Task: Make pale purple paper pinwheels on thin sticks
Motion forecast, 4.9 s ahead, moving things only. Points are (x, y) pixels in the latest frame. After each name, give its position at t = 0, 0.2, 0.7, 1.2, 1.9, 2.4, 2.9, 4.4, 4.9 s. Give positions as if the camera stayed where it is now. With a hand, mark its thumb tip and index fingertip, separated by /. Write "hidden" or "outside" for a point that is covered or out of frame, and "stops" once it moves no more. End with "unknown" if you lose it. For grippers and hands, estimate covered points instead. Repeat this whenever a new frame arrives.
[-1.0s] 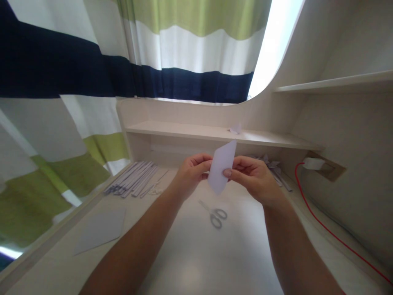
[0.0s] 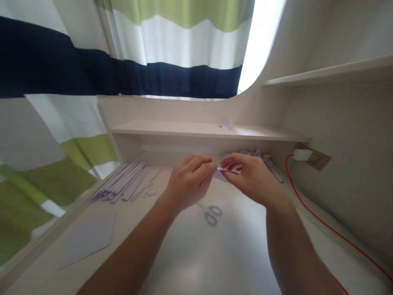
pale purple folded paper: (222, 173) (222, 173) (216, 162) stops
left hand: (212, 170)/(217, 171) (214, 171)/(218, 173) (201, 159)/(204, 162) stops
right hand: (222, 171)/(221, 169) (223, 171)/(221, 173) (232, 157)/(231, 149) (227, 155)/(226, 146) (231, 149)/(230, 148) (231, 150)/(232, 150) (232, 151)/(233, 151) (232, 152)/(232, 154) (234, 150)/(232, 155)

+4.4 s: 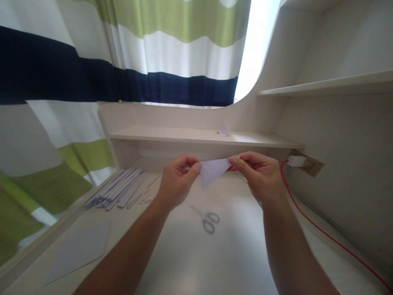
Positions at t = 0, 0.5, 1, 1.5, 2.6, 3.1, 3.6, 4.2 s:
pale purple folded paper: (212, 170) (213, 171) (218, 174) (223, 184) (215, 165) (213, 165) (204, 159) (201, 157)
left hand: (200, 164)/(201, 168) (201, 166)/(201, 168) (205, 172)/(205, 174) (207, 186)/(207, 190) (204, 175)/(203, 178) (207, 171)/(202, 182) (200, 163)/(195, 175) (198, 161)/(193, 173)
right hand: (229, 159)/(229, 160) (231, 157)/(229, 161) (233, 155)/(230, 159) (230, 158)/(229, 163) (210, 177)/(210, 179) (209, 177)/(208, 180) (215, 172)/(218, 182) (218, 170)/(218, 179)

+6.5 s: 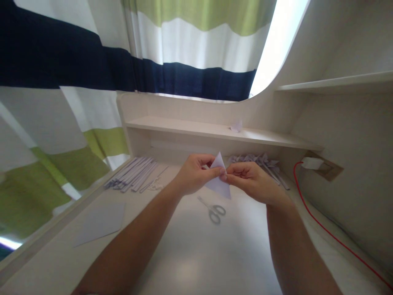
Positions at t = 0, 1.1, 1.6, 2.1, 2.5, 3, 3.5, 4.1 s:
pale purple folded paper: (219, 178) (217, 185) (215, 179) (216, 168) (214, 164) (211, 159) (217, 166) (223, 168)
left hand: (230, 172)/(222, 173) (226, 167)/(219, 170) (217, 155)/(211, 162) (220, 164)/(216, 169) (217, 159)/(213, 163) (217, 154)/(210, 159) (220, 159)/(215, 164) (213, 152)/(216, 150)
right hand: (220, 179)/(223, 184) (219, 176)/(219, 179) (217, 173)/(219, 183) (220, 168)/(225, 180) (221, 171)/(223, 182) (222, 169)/(223, 180) (225, 165)/(225, 174) (231, 163)/(231, 170)

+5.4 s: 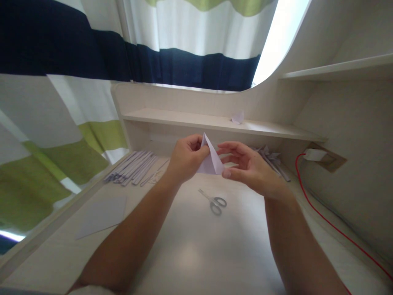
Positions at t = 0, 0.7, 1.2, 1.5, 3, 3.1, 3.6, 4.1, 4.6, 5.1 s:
pale purple folded paper: (211, 159) (219, 161) (225, 165) (223, 165) (236, 152) (236, 151) (236, 151) (234, 156) (234, 160) (232, 162)
left hand: (213, 147)/(212, 150) (217, 151)/(217, 150) (218, 159)/(223, 153) (208, 161)/(220, 157) (224, 158)/(221, 167) (225, 158)/(221, 168) (226, 154)/(221, 167) (223, 154)/(219, 168) (223, 155)/(217, 169) (222, 157)/(217, 170)
right hand: (218, 171)/(217, 150) (222, 161)/(220, 162) (228, 157)/(228, 153) (235, 160)/(231, 150) (233, 152)/(229, 155) (234, 151)/(230, 155) (235, 149)/(229, 156) (239, 147)/(232, 150) (244, 143)/(242, 151) (248, 140)/(246, 145)

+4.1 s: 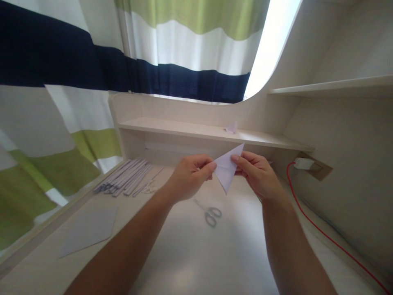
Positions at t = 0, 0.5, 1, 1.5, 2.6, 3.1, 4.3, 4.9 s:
pale purple folded paper: (227, 166) (226, 170) (225, 172) (221, 160) (207, 149) (218, 160) (222, 164) (223, 169)
left hand: (217, 164)/(212, 178) (216, 165)/(211, 179) (215, 167)/(210, 179) (211, 157)/(208, 170) (199, 150)/(197, 158) (209, 158)/(204, 170) (211, 161)/(207, 172) (212, 165)/(207, 175)
right hand: (231, 158)/(225, 160) (235, 153)/(234, 161) (240, 151)/(238, 155) (220, 165)/(217, 170) (214, 170)/(217, 180) (221, 162)/(221, 168) (228, 159)/(227, 164) (232, 157)/(231, 159)

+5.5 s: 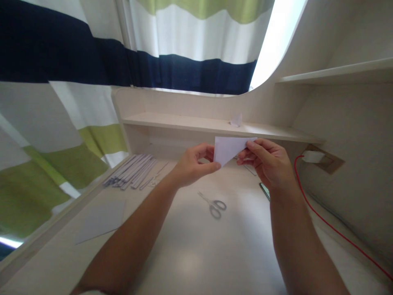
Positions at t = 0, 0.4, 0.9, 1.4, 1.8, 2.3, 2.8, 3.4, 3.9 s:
pale purple folded paper: (228, 148) (226, 142) (223, 146) (223, 148) (226, 150) (228, 158) (229, 154) (240, 156) (233, 151)
left hand: (222, 166)/(220, 157) (214, 157)/(213, 157) (208, 154)/(209, 153) (204, 153)/(209, 151) (202, 153)/(207, 152) (211, 153)/(213, 143) (220, 152)/(223, 152) (220, 164)/(235, 157) (220, 154)/(224, 152)
right hand: (246, 143)/(247, 146) (243, 147)/(244, 149) (237, 155)/(238, 157) (237, 155)/(236, 155) (235, 159)/(231, 149) (229, 159)/(226, 158) (230, 157)/(228, 155) (230, 156)/(230, 156) (231, 152)/(229, 152)

